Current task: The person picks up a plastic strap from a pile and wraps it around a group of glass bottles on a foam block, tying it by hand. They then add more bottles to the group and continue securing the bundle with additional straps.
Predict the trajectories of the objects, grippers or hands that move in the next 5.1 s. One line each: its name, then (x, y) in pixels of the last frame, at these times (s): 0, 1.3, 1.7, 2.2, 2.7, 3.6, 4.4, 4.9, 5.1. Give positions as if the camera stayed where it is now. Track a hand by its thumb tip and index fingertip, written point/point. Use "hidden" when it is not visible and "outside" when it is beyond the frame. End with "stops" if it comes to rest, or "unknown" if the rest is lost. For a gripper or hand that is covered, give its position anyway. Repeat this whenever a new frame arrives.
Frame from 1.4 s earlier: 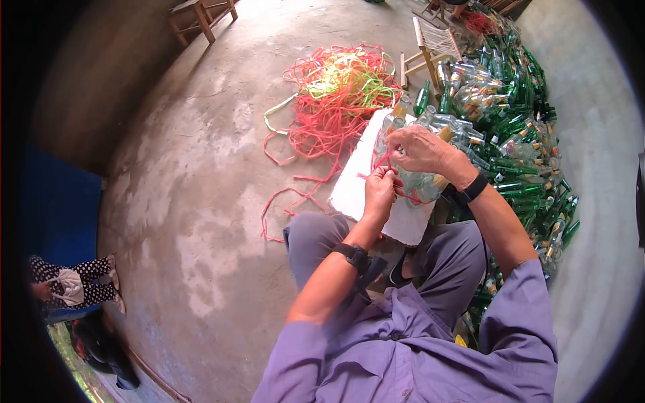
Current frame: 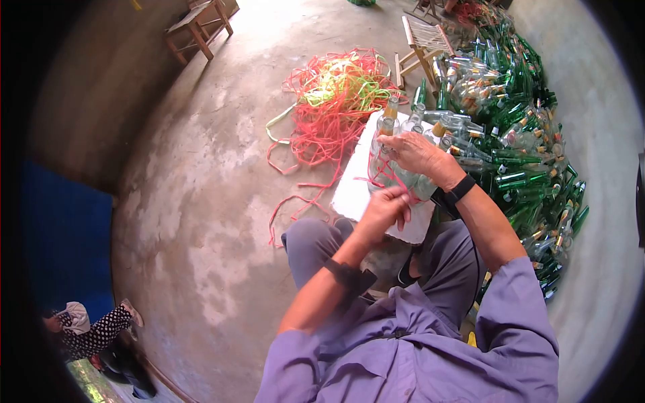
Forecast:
red plastic strap: (395, 181) (379, 178) (394, 190) (401, 184) (426, 176) (407, 178) (417, 171) (414, 170) (409, 168)
left hand: (407, 196)/(413, 203) (370, 186)/(378, 192) (404, 229)/(405, 228) (299, 192)/(302, 189) (344, 113)/(341, 126) (378, 117)/(373, 125) (390, 169)/(389, 178) (394, 175)/(395, 185) (395, 187)/(394, 198)
right hand: (391, 153)/(388, 145) (392, 159)/(389, 150) (399, 210)/(392, 200) (430, 189)/(422, 193) (456, 173)/(440, 188) (459, 168)/(444, 179) (457, 177)/(439, 188) (416, 181)/(403, 187) (404, 179)/(393, 186)

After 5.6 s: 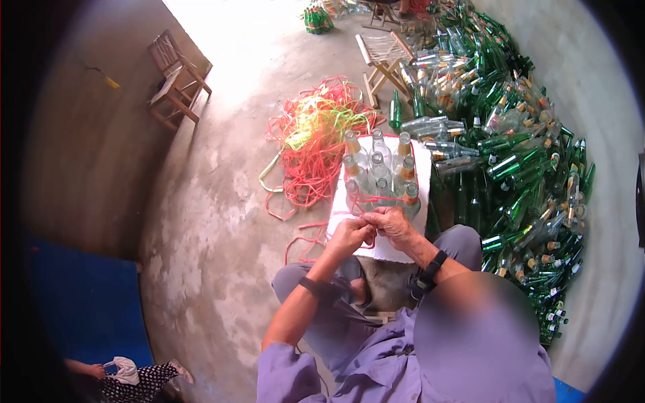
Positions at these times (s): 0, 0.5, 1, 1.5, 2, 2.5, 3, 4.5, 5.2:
red plastic strap: (375, 199) (376, 200) (374, 199) (364, 200) (365, 199) (367, 198) (357, 197) (353, 195) (367, 197)
left hand: (371, 227)/(373, 236) (356, 200)/(351, 200) (351, 198)/(347, 195) (351, 200)/(350, 201) stops
right hand: (367, 214)/(366, 221) (370, 225)/(369, 230) (374, 239)/(375, 244) (372, 189)/(377, 172) (378, 195)/(387, 187) (344, 172)/(360, 169) (339, 162)/(351, 169) (332, 160)/(344, 165) (385, 150)/(400, 148)

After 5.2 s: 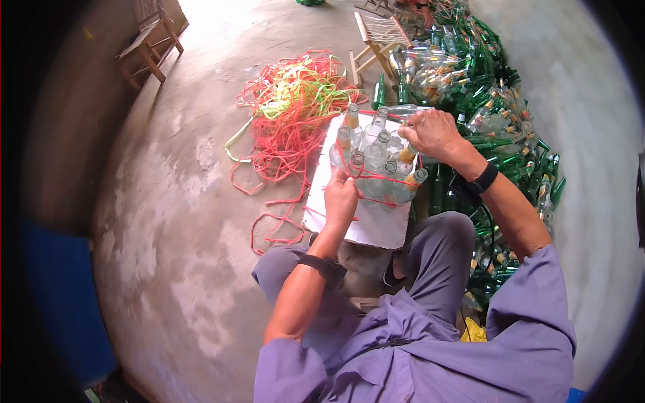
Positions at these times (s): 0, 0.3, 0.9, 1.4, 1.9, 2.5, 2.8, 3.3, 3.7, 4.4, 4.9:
right hand: (403, 130)/(415, 130) (403, 152)/(414, 144) (419, 149)/(421, 148) (421, 150)/(426, 145) (380, 145)/(389, 139) (392, 143)/(398, 138) (400, 142)/(399, 139) (437, 137)/(440, 126) (474, 230)/(477, 238) (440, 276)/(441, 280) (455, 251)/(454, 259)

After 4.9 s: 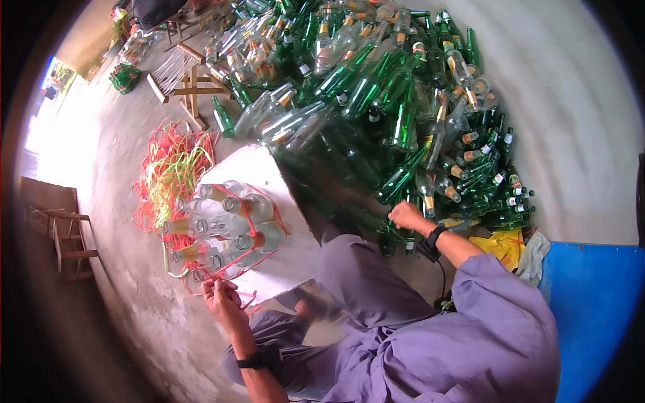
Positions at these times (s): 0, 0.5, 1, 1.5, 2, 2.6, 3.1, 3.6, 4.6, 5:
red plastic strap: (234, 262) (237, 262) (231, 265) (228, 273) (233, 275) (229, 271) (229, 267) stops
clear glass bottle with yellow label: (293, 126) (293, 126) (293, 126) (293, 126) (292, 129) (266, 132) (279, 136) (339, 198) (278, 299) (270, 303)
right hand: (391, 217)/(397, 224) (374, 244)/(376, 244) (392, 252)/(394, 255) (293, 145)/(292, 137) (284, 137)/(288, 132) (271, 120)/(285, 122) (292, 113)/(314, 113) (349, 185)/(365, 185) (283, 301)/(298, 288) (274, 306)/(282, 295)

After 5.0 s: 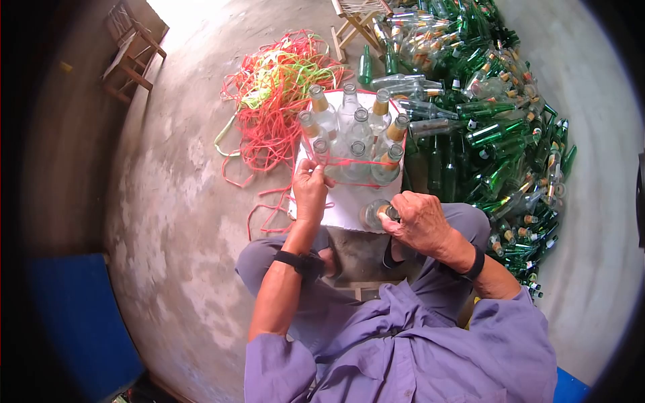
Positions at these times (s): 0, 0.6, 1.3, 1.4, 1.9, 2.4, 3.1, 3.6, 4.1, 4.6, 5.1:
red plastic strap: (351, 162) (350, 161) (337, 161) (337, 161) (342, 160) stops
clear glass bottle with yellow label: (380, 215) (372, 212) (411, 176) (404, 149) (335, 114) (324, 118) (332, 105) (327, 108) (332, 113) (332, 114) (333, 119)
right hand: (386, 217)/(402, 212) (367, 216)/(371, 204) (435, 174)/(427, 148) (431, 144)/(423, 119) (335, 107)/(340, 96) (321, 115)/(333, 111) (324, 86)/(335, 86) (316, 86)/(333, 86) (322, 96)/(336, 96) (320, 96)/(334, 92) (319, 102)/(337, 102)

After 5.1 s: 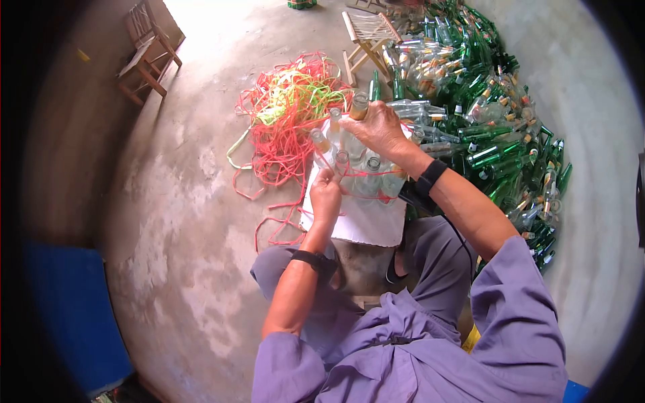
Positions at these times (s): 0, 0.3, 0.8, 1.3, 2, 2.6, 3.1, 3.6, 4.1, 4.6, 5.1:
red plastic strap: (361, 173) (360, 174) (361, 174) (362, 174) (358, 172) (358, 174) (343, 177) (345, 175) (355, 174) (370, 170) (373, 164)
clear glass bottle with yellow label: (354, 135) (354, 135) (355, 137) (353, 143) (354, 150) (350, 147) (354, 151) stops
left hand: (335, 175)/(337, 179) (336, 176)/(337, 180) (334, 175)/(335, 178) (337, 176)/(338, 180) (337, 177)/(340, 180) (339, 180)/(342, 181) (350, 190)/(354, 187) (364, 202)/(369, 210) (358, 194)/(356, 193) (348, 174)/(358, 160) (346, 174)/(360, 155)
right hand: (343, 119)/(357, 120) (343, 121)/(360, 129) (352, 110)/(362, 99) (342, 120)/(354, 109) (354, 144)/(355, 132) (360, 147)/(351, 125) (358, 180)/(360, 177) (354, 180)/(354, 188) (367, 179)/(367, 191) (387, 168)/(390, 174) (389, 158)/(391, 163)

